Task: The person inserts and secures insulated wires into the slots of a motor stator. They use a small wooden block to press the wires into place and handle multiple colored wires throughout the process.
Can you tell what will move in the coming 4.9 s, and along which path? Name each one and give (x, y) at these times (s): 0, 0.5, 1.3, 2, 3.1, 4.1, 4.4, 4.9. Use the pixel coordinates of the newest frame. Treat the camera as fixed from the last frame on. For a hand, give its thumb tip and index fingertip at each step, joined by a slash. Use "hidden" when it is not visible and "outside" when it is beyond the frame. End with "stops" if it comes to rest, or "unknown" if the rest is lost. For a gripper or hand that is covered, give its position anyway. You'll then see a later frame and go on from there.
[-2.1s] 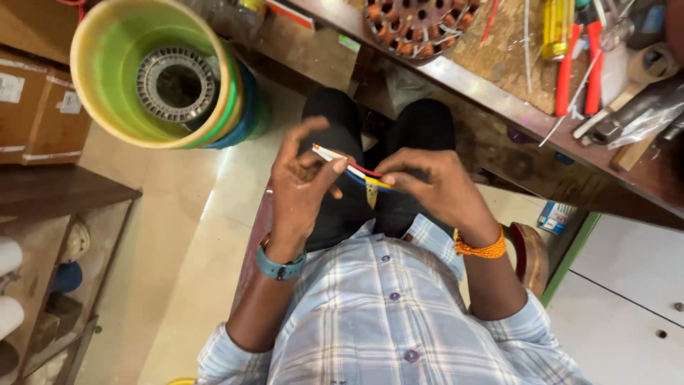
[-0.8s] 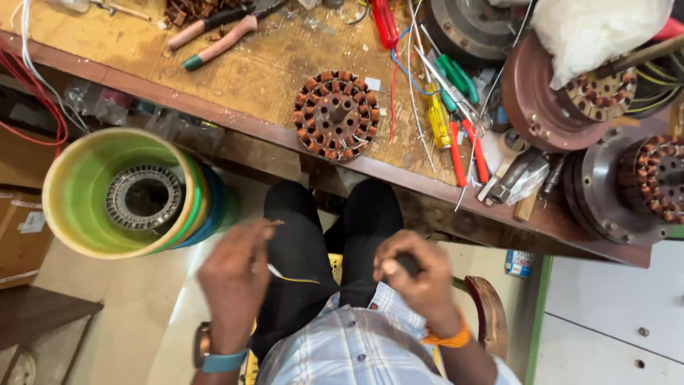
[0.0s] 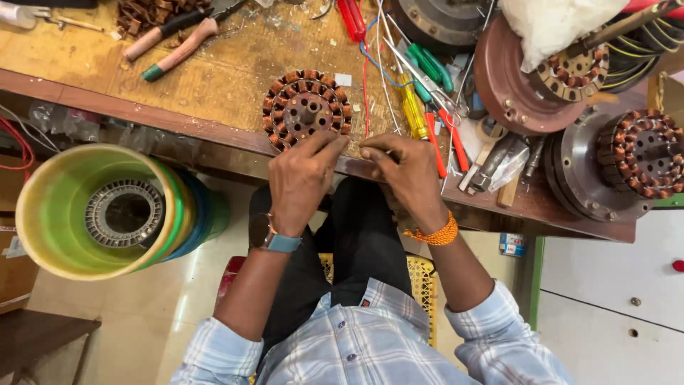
left hand: (334, 153)/(343, 139) (343, 146)/(345, 132) (342, 150)/(347, 138) (342, 147)/(349, 133) stops
right hand: (368, 150)/(365, 143) (371, 150)/(372, 143) (374, 144)/(374, 138) (361, 150)/(363, 139) (368, 128)/(369, 124) (366, 139)/(365, 129) (365, 148)/(363, 137) (364, 121)/(368, 110)

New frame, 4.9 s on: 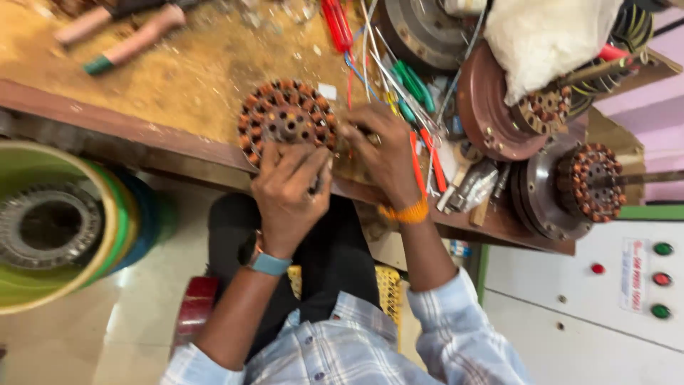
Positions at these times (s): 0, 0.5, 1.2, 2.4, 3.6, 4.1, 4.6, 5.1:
right hand: (342, 133)/(346, 122) (348, 152)/(345, 144) (343, 153)/(338, 140) (337, 156)/(336, 143) (351, 160)/(336, 152) (349, 140)/(341, 171) (341, 156)/(340, 151) (346, 156)/(350, 153)

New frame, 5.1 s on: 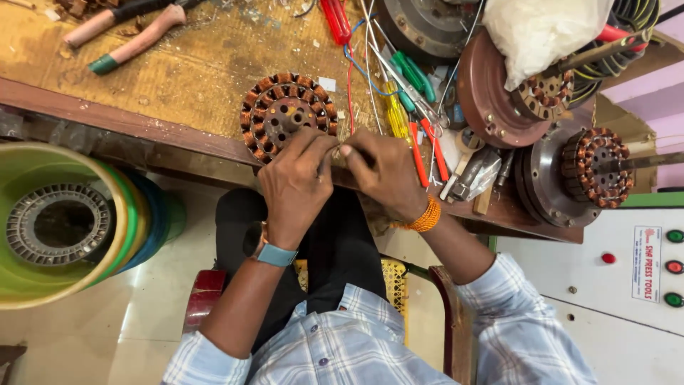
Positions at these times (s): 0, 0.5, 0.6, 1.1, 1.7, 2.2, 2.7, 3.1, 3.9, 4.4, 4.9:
yellow wire with white sleeve: hidden hidden hidden hidden (313, 205) (311, 213) (321, 233) (279, 219) (209, 205) hidden hidden
blue wire with white sleeve: hidden hidden hidden hidden (319, 211) (325, 219) (239, 259) stops
left hand: (326, 152)/(331, 140) (326, 153)/(327, 142) (323, 154)/(327, 142) (283, 140)/(269, 113) (308, 112)/(297, 90) (289, 213)/(289, 200) (297, 237)/(295, 226) (322, 241)/(321, 235) (211, 201)/(213, 191) (241, 177)/(239, 165) (203, 128)/(210, 114)
right hand: (348, 149)/(353, 146) (344, 165)/(347, 144) (343, 150)/(349, 143) (352, 198)/(334, 202) (311, 209)/(310, 209) (338, 217)/(337, 195) (346, 238)/(342, 230) (343, 227)/(356, 183) (357, 205)/(345, 199) (332, 201)/(322, 193) (323, 136)/(323, 110)

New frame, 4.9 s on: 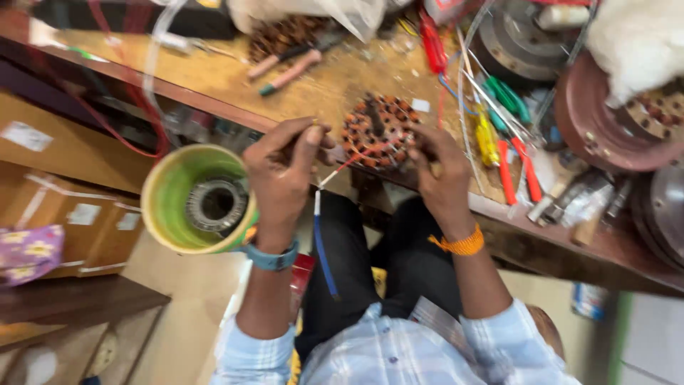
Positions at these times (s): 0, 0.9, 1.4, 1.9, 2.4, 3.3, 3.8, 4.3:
left hand: (316, 129)/(323, 120) (362, 169)/(369, 155) (389, 159)/(393, 147) (375, 159)/(372, 150) (400, 168)/(411, 158) stops
right hand: (412, 151)/(414, 127) (401, 157)/(409, 141) (422, 167)/(419, 157) (390, 160)/(392, 148) (434, 183)/(437, 181) (437, 152)/(442, 151) (428, 152)/(429, 145) (422, 159)/(433, 165)

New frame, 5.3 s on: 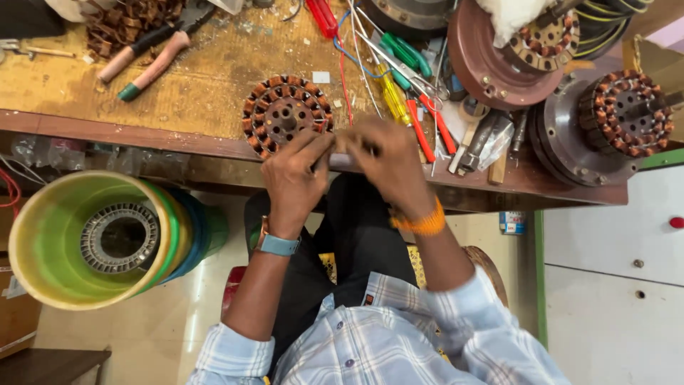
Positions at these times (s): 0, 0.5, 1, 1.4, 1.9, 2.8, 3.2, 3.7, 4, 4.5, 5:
blue wire with white sleeve: hidden hidden hidden hidden hidden hidden hidden hidden (354, 212) (338, 217) (259, 188)
left hand: (328, 149)/(329, 136) (323, 150)/(323, 137) (329, 150)/(329, 137) (334, 147)/(335, 136) (332, 148)/(331, 137) (336, 151)/(337, 139) (338, 148)/(341, 134) (247, 133)/(244, 129) (353, 231)/(351, 204) (325, 228)/(324, 208) (259, 187)/(260, 175)
right hand: (348, 146)/(349, 137) (339, 135)/(342, 126) (341, 158)/(342, 151) (348, 160)/(352, 151) (350, 141)/(351, 131) (354, 148)/(357, 142) (352, 126)/(353, 119) (333, 177)/(338, 161) (360, 216)/(354, 206) (357, 219)/(365, 217) (319, 153)/(320, 135)

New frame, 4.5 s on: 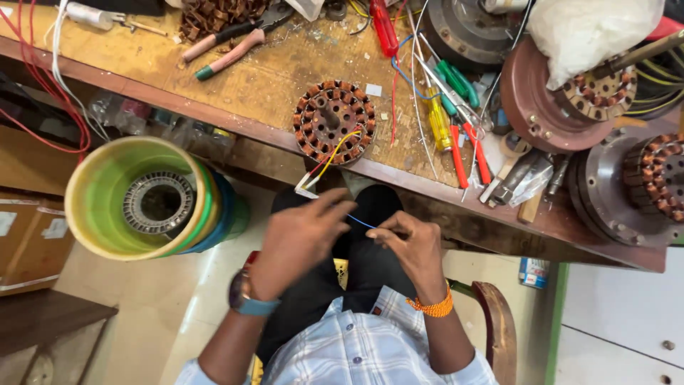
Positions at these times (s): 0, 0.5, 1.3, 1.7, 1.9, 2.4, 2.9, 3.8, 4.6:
blue wire with white sleeve: (358, 221) (293, 175) hidden hidden hidden hidden hidden hidden hidden
left hand: (343, 230)/(347, 211) (292, 177)/(295, 166) (363, 153)/(377, 139) (368, 160)/(376, 148) (370, 159)/(376, 147) (369, 159)/(375, 146) (370, 161)/(377, 148) (362, 155)/(365, 143) (355, 162)/(359, 151)
right hand: (375, 231)/(383, 231) (353, 159)/(358, 142) (397, 153)/(397, 151) (400, 159)/(399, 158) (403, 156)/(404, 158) (407, 156)/(407, 157) (396, 164)/(401, 149) (379, 154)/(378, 150) (368, 169)/(369, 164)

